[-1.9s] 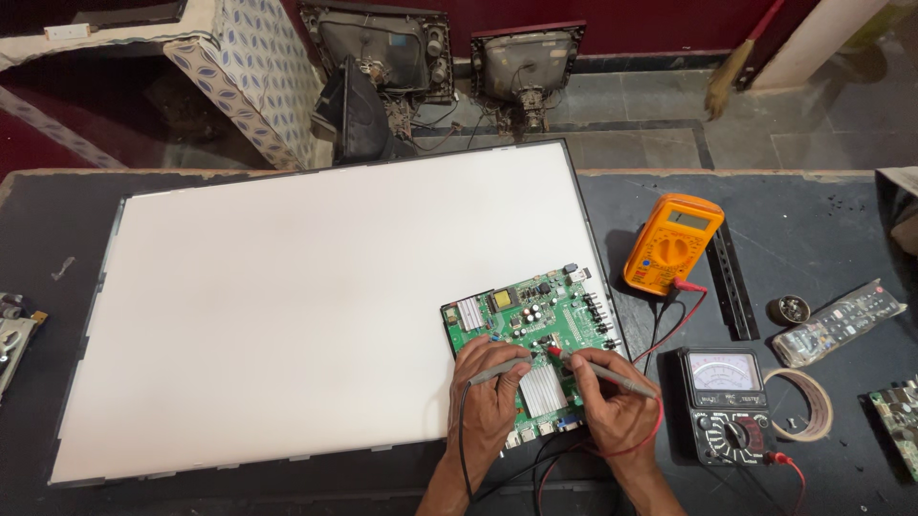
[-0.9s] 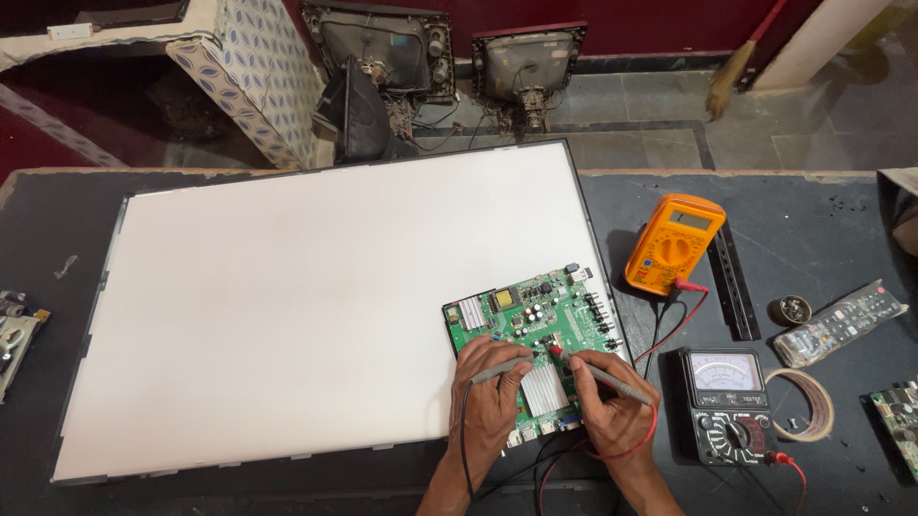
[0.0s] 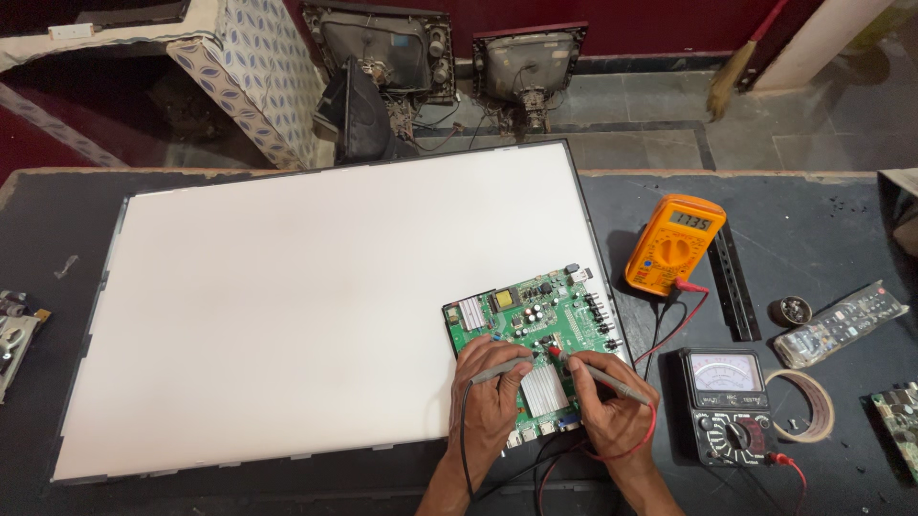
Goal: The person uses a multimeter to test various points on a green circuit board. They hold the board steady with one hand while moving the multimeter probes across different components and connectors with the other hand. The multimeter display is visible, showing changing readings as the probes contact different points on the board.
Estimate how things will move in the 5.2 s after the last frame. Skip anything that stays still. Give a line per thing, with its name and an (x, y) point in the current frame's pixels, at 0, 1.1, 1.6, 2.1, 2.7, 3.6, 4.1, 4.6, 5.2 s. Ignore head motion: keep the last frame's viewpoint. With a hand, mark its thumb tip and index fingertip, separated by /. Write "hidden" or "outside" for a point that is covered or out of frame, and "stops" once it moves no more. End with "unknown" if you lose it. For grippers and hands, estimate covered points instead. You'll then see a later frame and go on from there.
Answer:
gray multimeter probe with red lead: (602, 376) (605, 374) (612, 369) (609, 365) (611, 367) (610, 367) (611, 367) (612, 373) (572, 408)
gray multimeter probe with black lead: (501, 368) (490, 367) (467, 365) (438, 378) (454, 419) (444, 429) (445, 424) (441, 407) (442, 405)
left hand: (530, 359)/(527, 357) (518, 358)/(521, 355) (486, 354)/(504, 353) (464, 370)/(477, 367) (486, 419)/(495, 422) (475, 430)/(488, 431) (485, 425)/(482, 427) (481, 412)/(478, 420) (479, 412)/(475, 417)
right hand: (573, 362)/(575, 358) (580, 362)/(581, 356) (588, 357)/(583, 356) (587, 352)/(583, 352) (586, 354)/(581, 355) (584, 354)/(581, 354) (585, 355)/(582, 355) (585, 363)/(582, 360) (542, 403)/(539, 406)

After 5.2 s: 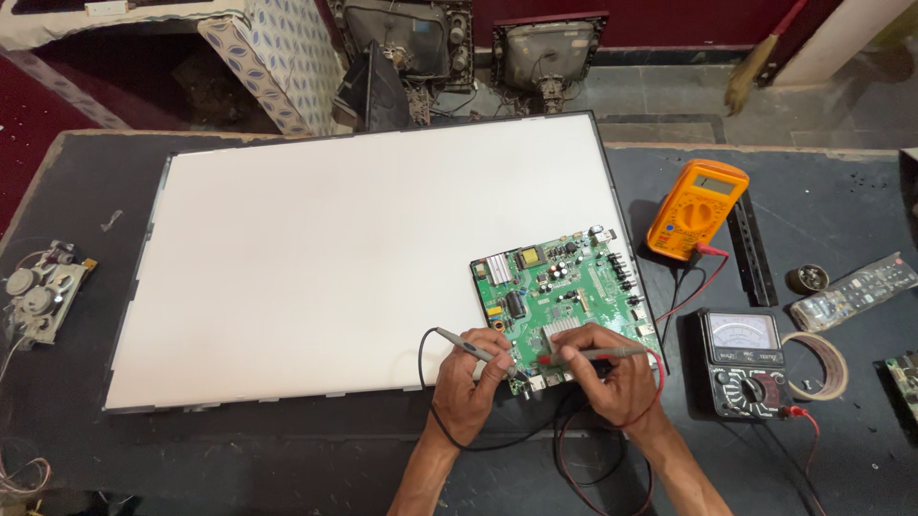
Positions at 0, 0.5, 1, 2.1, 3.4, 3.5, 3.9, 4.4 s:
gray multimeter probe with red lead: (595, 354) (593, 356) (593, 354) (590, 353) (577, 332) stops
right hand: (567, 348)/(563, 352) (562, 352)/(561, 352) (561, 350)/(561, 354) (562, 352)/(560, 355) (549, 331)/(551, 343) stops

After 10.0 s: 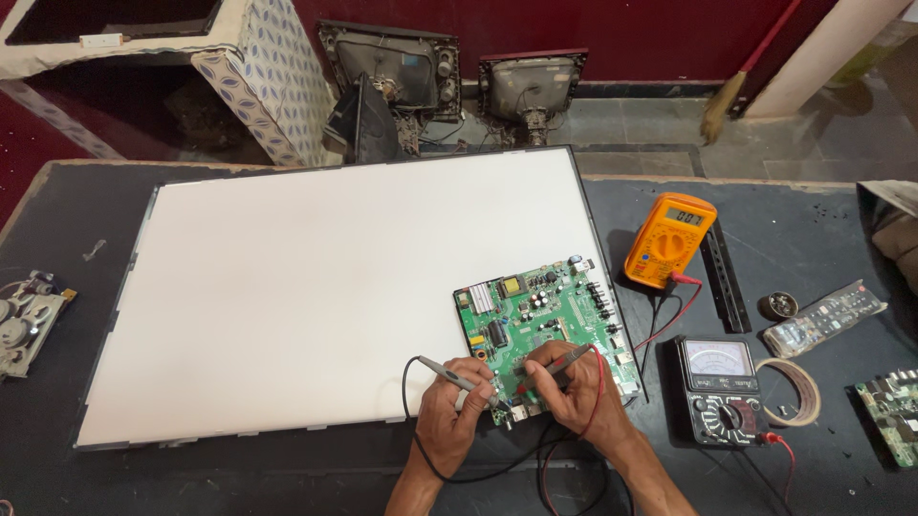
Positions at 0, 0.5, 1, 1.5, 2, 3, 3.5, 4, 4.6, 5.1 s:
gray multimeter probe with red lead: (555, 367) (557, 366) (564, 364) (558, 367) (557, 368) (558, 367) (558, 366) (563, 361) (592, 353) (623, 341)
right hand: (530, 363)/(534, 374) (530, 363)/(534, 375) (538, 362)/(534, 372) (532, 365)/(534, 375) (530, 365)/(534, 375) (531, 364)/(535, 373) (531, 363)/(534, 373) (539, 362)/(533, 373) (570, 340)/(559, 347) (601, 324)/(591, 331)

